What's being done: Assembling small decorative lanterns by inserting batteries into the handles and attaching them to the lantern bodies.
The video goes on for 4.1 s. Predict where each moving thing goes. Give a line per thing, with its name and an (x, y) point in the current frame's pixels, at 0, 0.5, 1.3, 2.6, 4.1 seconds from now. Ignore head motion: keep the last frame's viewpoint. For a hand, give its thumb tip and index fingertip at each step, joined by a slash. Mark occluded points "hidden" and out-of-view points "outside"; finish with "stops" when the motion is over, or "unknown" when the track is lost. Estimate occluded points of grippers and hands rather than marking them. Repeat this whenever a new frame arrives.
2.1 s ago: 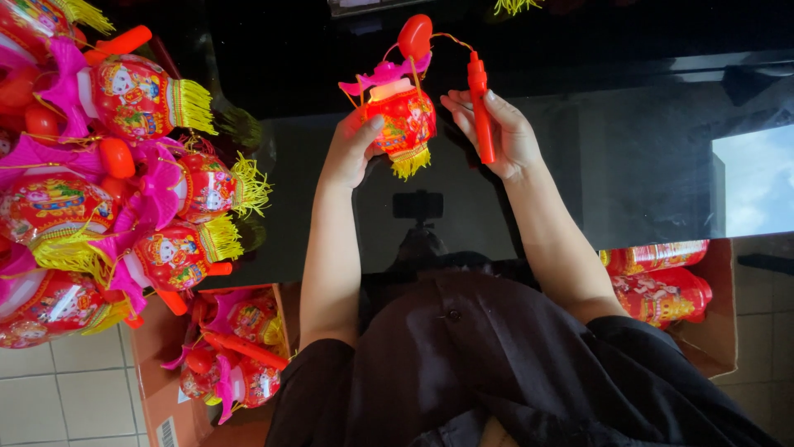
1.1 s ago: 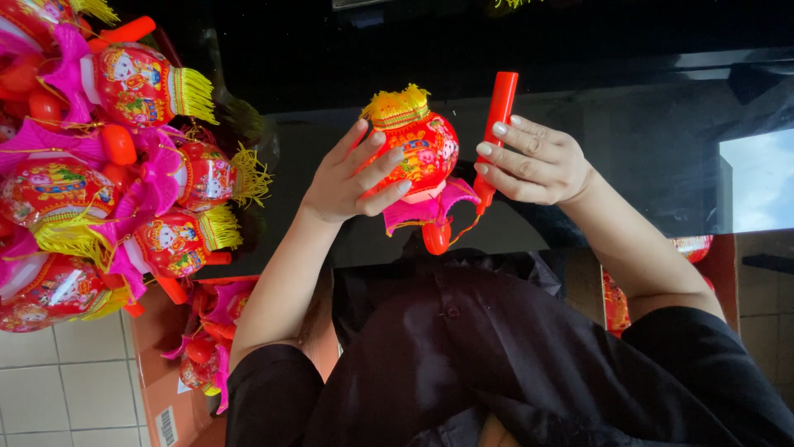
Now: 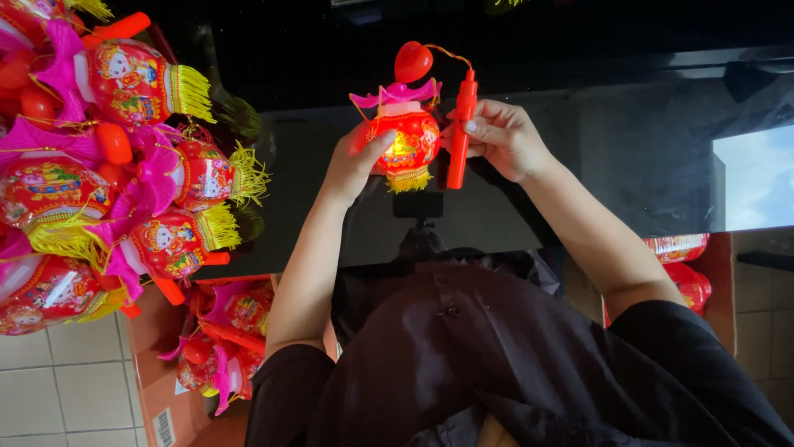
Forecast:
red lantern with pink top and yellow tassel: (403, 137) (363, 101) (323, 100) stops
red plastic lantern handle: (462, 132) (472, 102) (462, 100) (465, 105) (464, 107)
left hand: (404, 134)/(399, 129) (390, 97)/(356, 71) (443, 85)/(453, 66) (430, 84)/(441, 69) (427, 84)/(438, 72)
right hand: (466, 124)/(453, 117) (470, 92)/(454, 97) (485, 117)/(484, 104) (483, 126)/(495, 113) (479, 127)/(490, 105)

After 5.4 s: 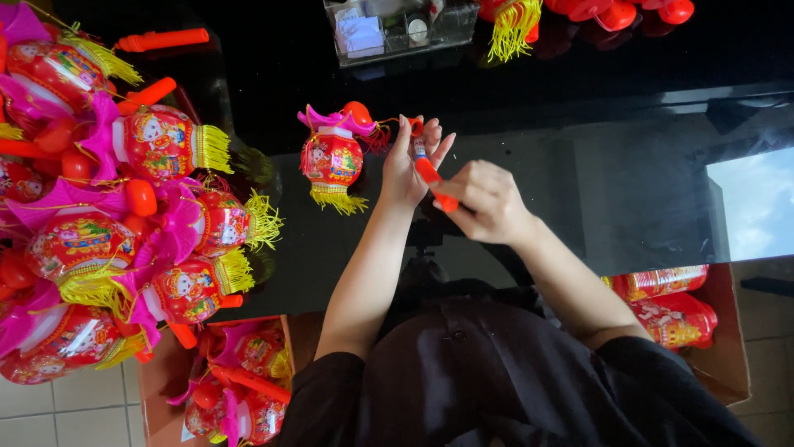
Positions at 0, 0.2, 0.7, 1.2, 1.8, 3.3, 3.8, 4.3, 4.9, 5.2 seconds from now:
red plastic lantern handle: (435, 184) (440, 163) (486, 127) (439, 147) (457, 112) (445, 159) (445, 155) stops
blue and white battery: (421, 150) (415, 159) (417, 155) hidden hidden (436, 116) stops
blue and white battery: hidden hidden (430, 162) hidden hidden (457, 117) stops
left hand: (402, 119)/(421, 122) (404, 119)/(422, 122) (410, 119)/(427, 123) (412, 120)/(430, 121) (415, 120)/(421, 112) (416, 129)/(419, 119) (416, 129)/(421, 114) (415, 129)/(416, 111) (417, 129)/(420, 108) (422, 134)/(426, 112)
right hand: (439, 201)/(433, 190) (435, 169)/(439, 150) (492, 100)/(488, 101) (427, 165)/(437, 138) (447, 122)/(460, 95) (449, 179)/(460, 170) (459, 172)/(464, 176) (452, 171)/(457, 168) (460, 163)/(457, 152) (454, 169)/(451, 167)

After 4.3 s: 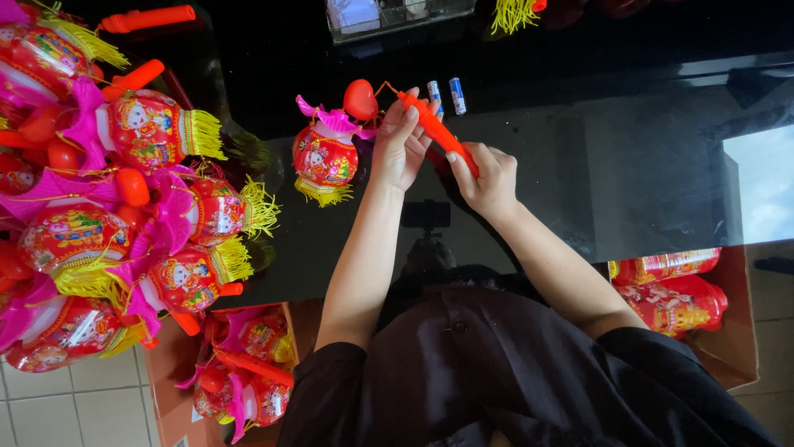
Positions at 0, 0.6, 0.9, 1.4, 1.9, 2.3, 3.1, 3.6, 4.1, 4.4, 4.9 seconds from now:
right hand: (453, 154)/(458, 151) (461, 146)/(458, 134) (454, 152)/(452, 150) (446, 158)/(454, 145) (455, 153)/(459, 143) (465, 147)/(459, 153) (458, 151)/(455, 157) (449, 157)/(462, 142) (449, 157)/(463, 142) (461, 145)/(460, 158) (460, 148)/(457, 155)

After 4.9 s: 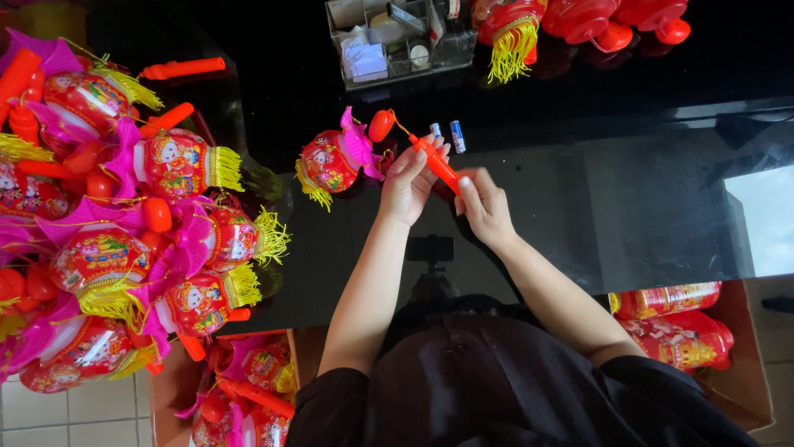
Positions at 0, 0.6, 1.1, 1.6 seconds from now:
red lantern with pink top and yellow tassel: (331, 160) (331, 160) (331, 160) (348, 215)
red plastic lantern handle: (443, 170) (443, 171) (454, 177) (460, 183)
left hand: (424, 154)/(430, 137) (427, 159)/(431, 141) (433, 177)/(449, 154) (389, 255)/(342, 192)
right hand: (459, 183)/(457, 189) (463, 182)/(453, 198) (475, 178)/(465, 203) (483, 201)/(474, 183)

